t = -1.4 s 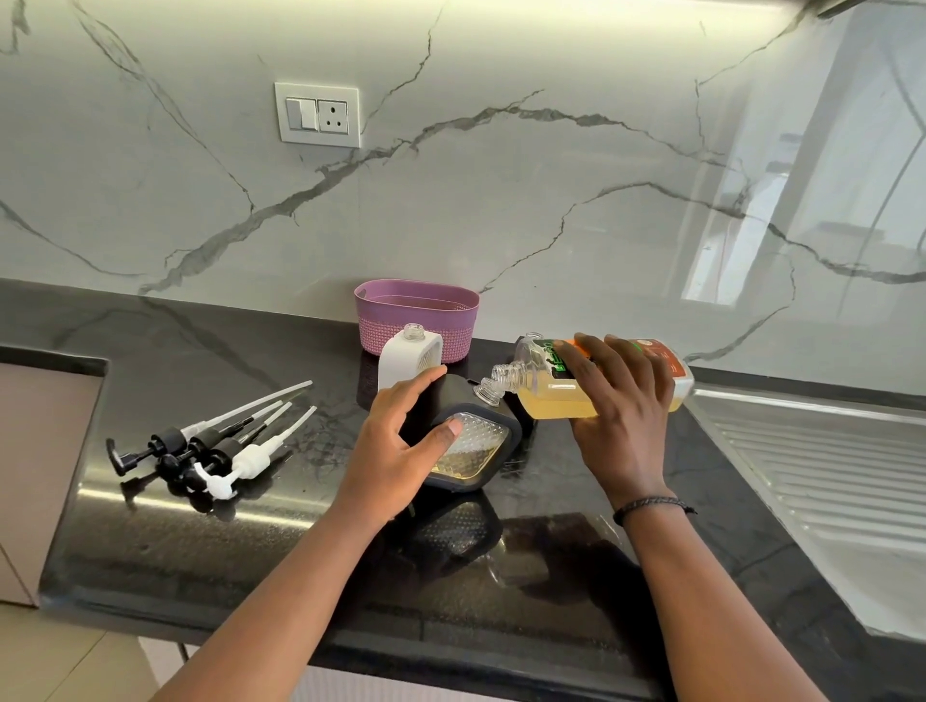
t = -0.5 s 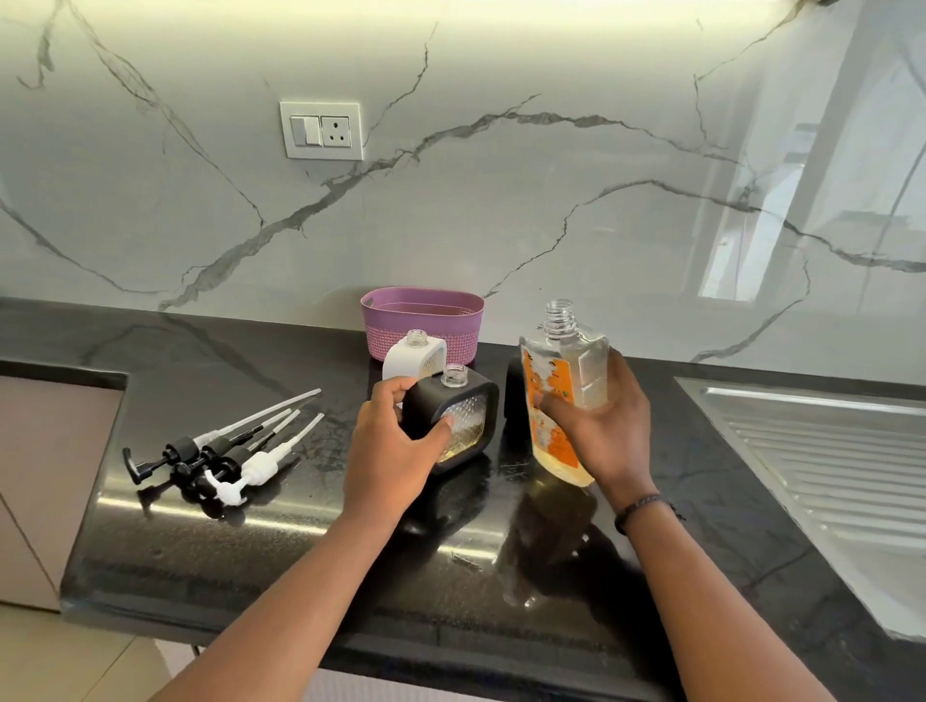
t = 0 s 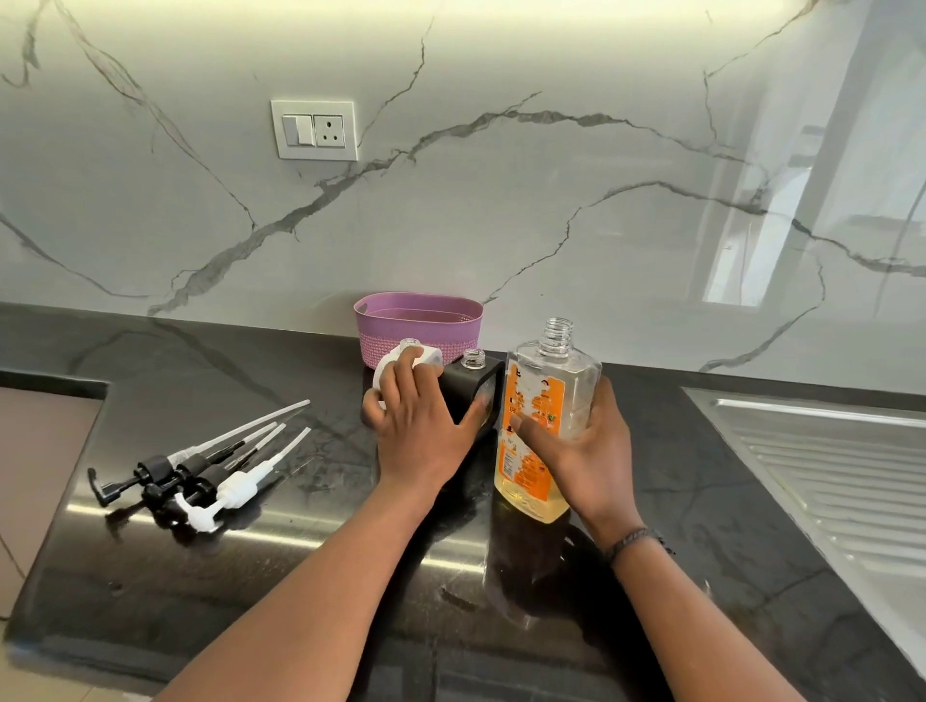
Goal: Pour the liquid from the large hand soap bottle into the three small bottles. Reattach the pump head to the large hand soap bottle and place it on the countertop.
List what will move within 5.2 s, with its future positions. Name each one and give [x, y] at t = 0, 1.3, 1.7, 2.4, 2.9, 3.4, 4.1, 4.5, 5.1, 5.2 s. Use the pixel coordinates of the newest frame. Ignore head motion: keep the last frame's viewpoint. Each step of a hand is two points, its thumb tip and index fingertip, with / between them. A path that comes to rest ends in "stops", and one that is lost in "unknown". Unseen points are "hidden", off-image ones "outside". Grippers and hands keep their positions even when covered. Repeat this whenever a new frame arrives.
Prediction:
large clear soap bottle with orange label: [546, 427] [572, 398] [580, 398] [589, 395] [576, 403] [565, 419] [486, 440] [457, 460] [256, 488] [256, 488]
small black square bottle: [472, 395] [454, 414] stops
small white square bottle: [407, 373] [429, 465] [444, 469] [445, 470] [445, 469] [401, 450] [383, 398] [377, 403] [382, 408] [382, 408]
left hand: [484, 392]/[437, 378] [424, 452]/[405, 399] [437, 452]/[419, 392] [438, 451]/[422, 392] [437, 449]/[419, 392] [395, 440]/[368, 394] [402, 392]/[353, 374] [360, 403]/[337, 383] [182, 442]/[163, 459] [179, 444]/[158, 467]
right hand: [517, 421]/[558, 376] [556, 423]/[573, 354] [561, 422]/[567, 355] [591, 427]/[553, 358] [566, 430]/[548, 362] [540, 416]/[571, 365] [458, 448]/[497, 384] [415, 464]/[472, 404] [193, 495]/[287, 429] [190, 498]/[286, 427]

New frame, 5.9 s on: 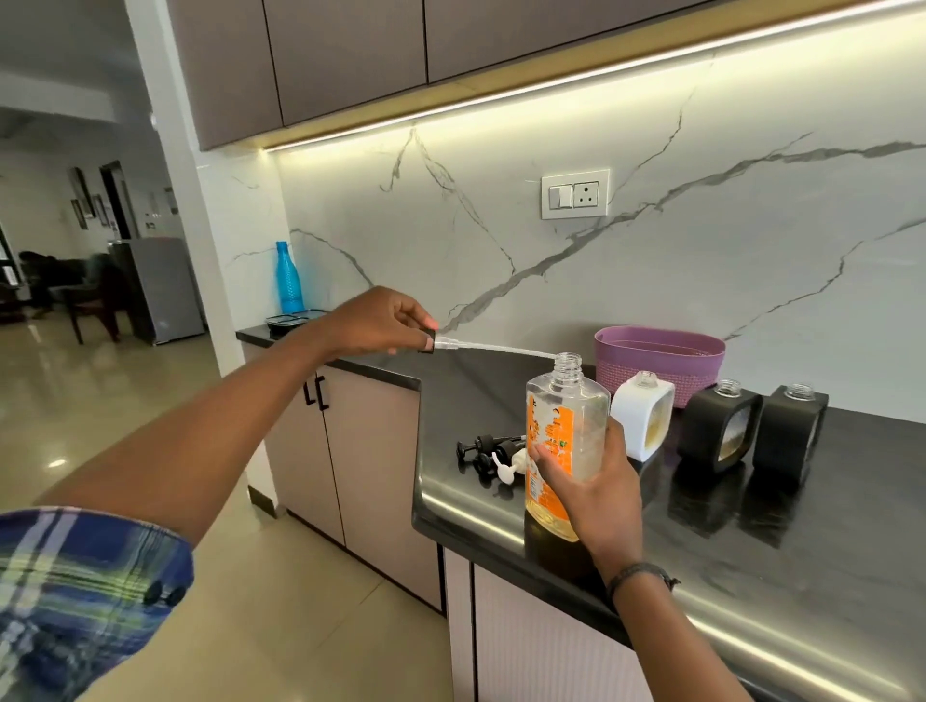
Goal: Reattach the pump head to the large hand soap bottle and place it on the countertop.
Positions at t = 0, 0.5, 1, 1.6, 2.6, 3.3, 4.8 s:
black pump head with long white tube: [431, 342] [402, 253] [458, 240] [569, 342] [572, 357] [570, 360] [584, 365]
left hand: [429, 339]/[434, 326] [398, 248]/[414, 241] [464, 244]/[475, 212] [568, 355]/[574, 329] [574, 353]/[569, 331] [561, 351]/[569, 342] [590, 358]/[603, 344]

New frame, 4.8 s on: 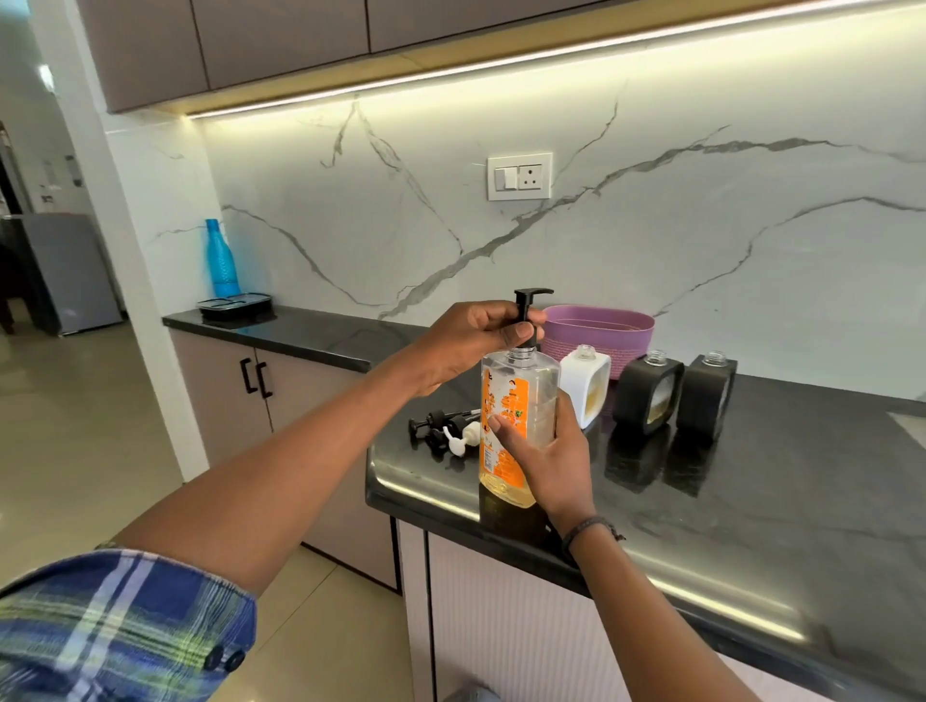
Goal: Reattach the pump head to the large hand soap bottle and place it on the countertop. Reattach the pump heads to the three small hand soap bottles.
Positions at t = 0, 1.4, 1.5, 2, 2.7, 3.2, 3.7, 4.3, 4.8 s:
large clear soap bottle with orange label: [518, 426] [754, 342] [746, 339] stops
small black square bottle: [706, 397] [706, 397] [706, 397] [706, 397] [699, 406] [655, 438] [591, 439] stops
black pump head with long white tube: [525, 330] [762, 283] stops
short black pump head: [447, 431] [447, 431] [447, 431] [447, 431] [447, 431] [447, 431] [448, 422] [492, 335] [545, 330]
left hand: [531, 329]/[543, 316] [670, 400]/[677, 394] [672, 400]/[678, 394] [667, 401]/[674, 394] [619, 426]/[627, 421] [457, 416]/[460, 403] [462, 425]/[451, 424] [490, 342]/[503, 323] [532, 334]/[554, 317]
right hand: [499, 419]/[536, 386] [757, 341]/[756, 329] [759, 341]/[758, 326] [751, 352]/[777, 347] [686, 404]/[724, 407] [663, 432]/[688, 418] [605, 446]/[626, 413] stops

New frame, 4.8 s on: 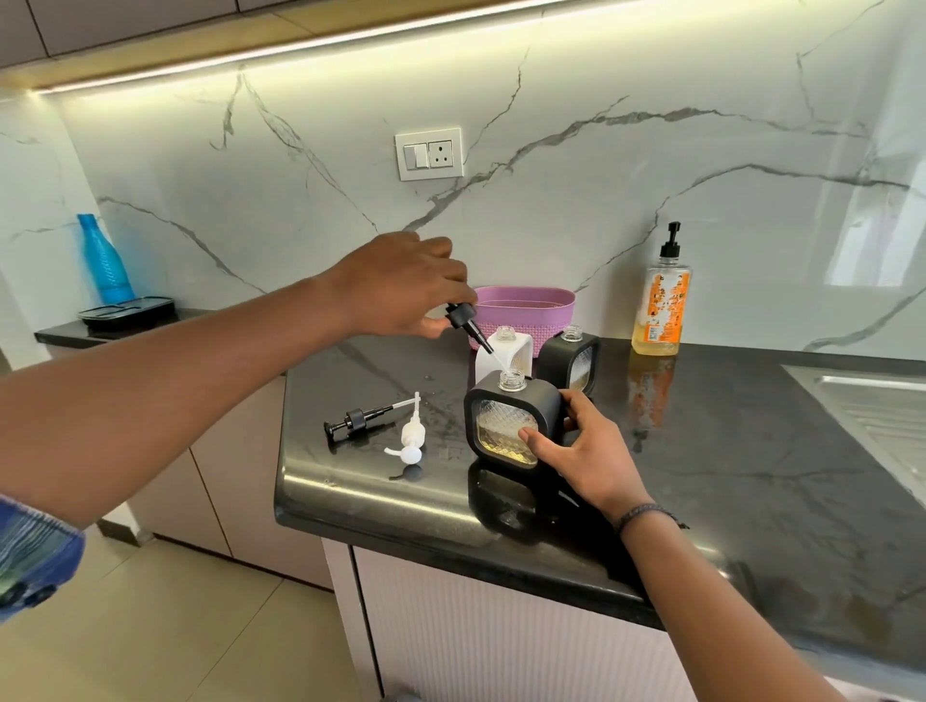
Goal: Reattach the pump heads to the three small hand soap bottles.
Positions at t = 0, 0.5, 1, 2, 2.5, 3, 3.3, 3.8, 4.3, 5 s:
small black square bottle: [567, 363] [567, 363] [567, 363] [567, 363] [567, 363] [567, 363] [567, 363] [560, 379] [553, 396] [530, 421]
small black square bottle: [514, 424] [513, 427] [514, 425] [514, 426] [514, 426] [514, 425] [520, 424] [623, 405] [628, 379] [622, 388]
short black pump head: [460, 314] [516, 373] [514, 361] [515, 363] [514, 363] [516, 364] [521, 368] [622, 353] [630, 339] [627, 342]
left hand: [443, 320]/[465, 300] [511, 367]/[536, 361] [523, 380]/[515, 347] [517, 379]/[506, 338] [530, 379]/[517, 348] [529, 369]/[521, 364] [528, 396]/[521, 374] [644, 370]/[601, 361] [575, 343]/[561, 333] [509, 414]/[514, 373]
right hand: [520, 432]/[546, 393] [519, 431]/[544, 397] [519, 430]/[547, 395] [522, 429]/[547, 393] [522, 428]/[547, 392] [523, 427]/[546, 393] [535, 426]/[549, 386] [626, 396]/[643, 369] [604, 401]/[601, 393] [551, 399]/[571, 368]

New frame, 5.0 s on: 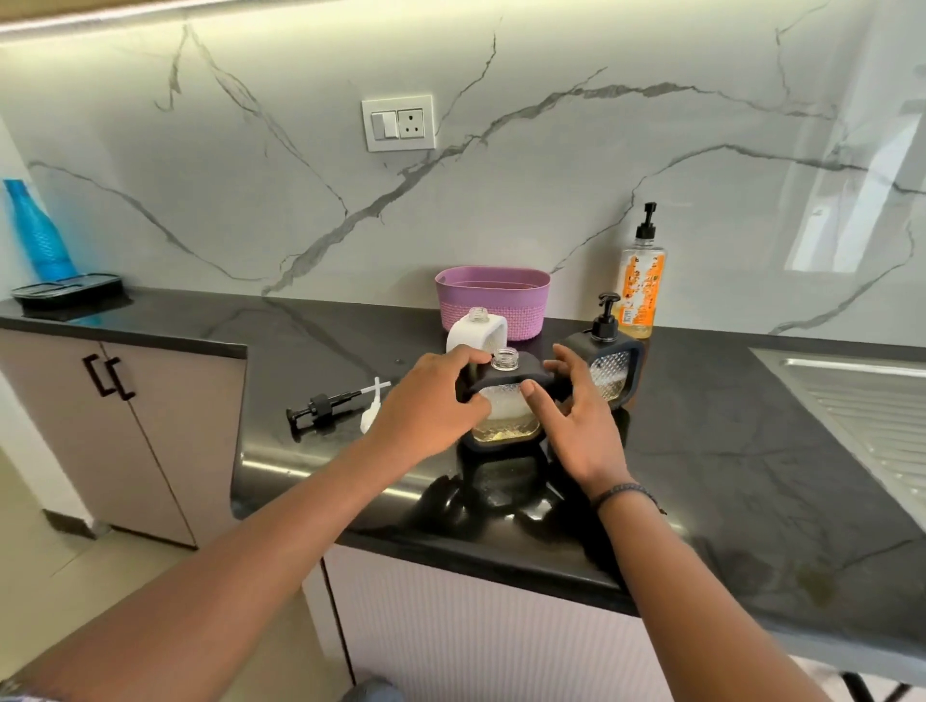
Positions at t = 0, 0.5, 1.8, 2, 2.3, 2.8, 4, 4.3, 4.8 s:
small black square bottle: [505, 405] [482, 425] [485, 426] [485, 425] [484, 425] [487, 426] [486, 424] [478, 421] [505, 413]
short black pump head: [320, 408] [302, 409] [438, 283] [443, 282] [480, 344] [488, 359] [487, 358] [480, 358] [509, 352]
left hand: [483, 400]/[489, 357] [325, 410]/[317, 389] [444, 288]/[441, 276] [456, 293]/[450, 283] [483, 355]/[484, 337] [491, 375]/[479, 315] [507, 369]/[501, 359] [492, 368]/[503, 364] [525, 355]/[518, 348]
right hand: [526, 383]/[548, 352] [510, 402]/[511, 383] [510, 401]/[515, 381] [510, 401]/[514, 382] [508, 401]/[513, 384] [510, 399]/[513, 384] [516, 395]/[517, 371] [519, 384]/[516, 364] [483, 436]/[533, 359]

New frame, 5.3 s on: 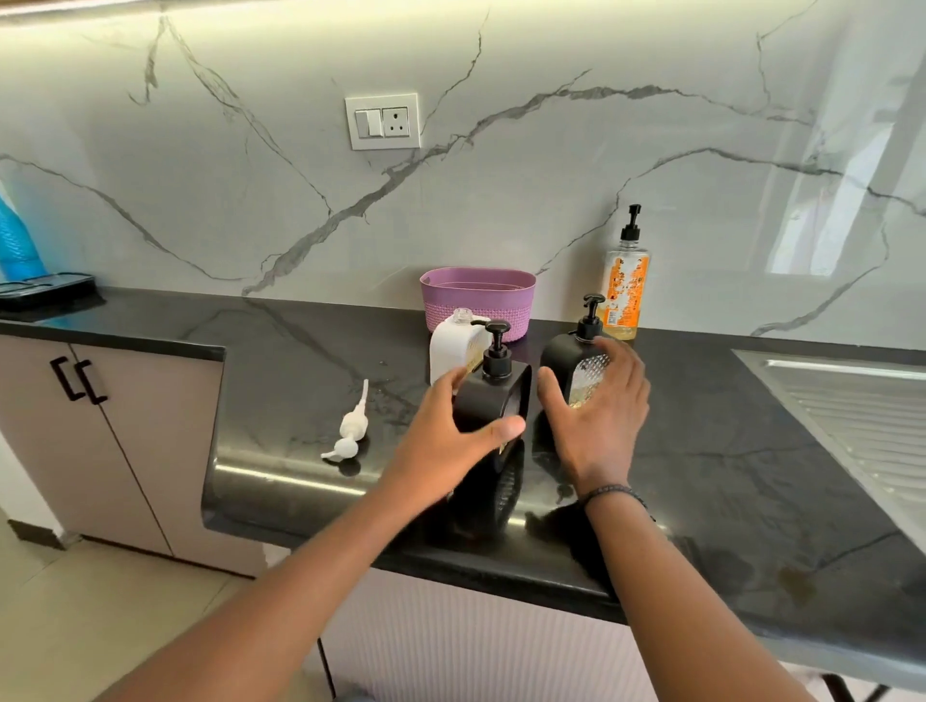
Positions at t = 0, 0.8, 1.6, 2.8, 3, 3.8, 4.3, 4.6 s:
small black square bottle: [492, 405] [534, 349] [537, 356] stops
small white square bottle: [457, 350] [457, 350] [464, 393] [463, 423] stops
short black pump head: [496, 359] [542, 309] stops
white pump head: [353, 426] [353, 426] [353, 426] [356, 276] [386, 282] [466, 361] stops
left hand: [519, 415]/[477, 371] [556, 353]/[517, 332] [447, 396]/[425, 347] [361, 298]/[360, 274] [386, 299]/[392, 279] [465, 376]/[479, 345] [472, 377]/[469, 320] [476, 375]/[471, 325]
right hand: [544, 369]/[596, 340] [562, 359]/[606, 312] [486, 397]/[514, 339] [478, 415]/[491, 388] stops

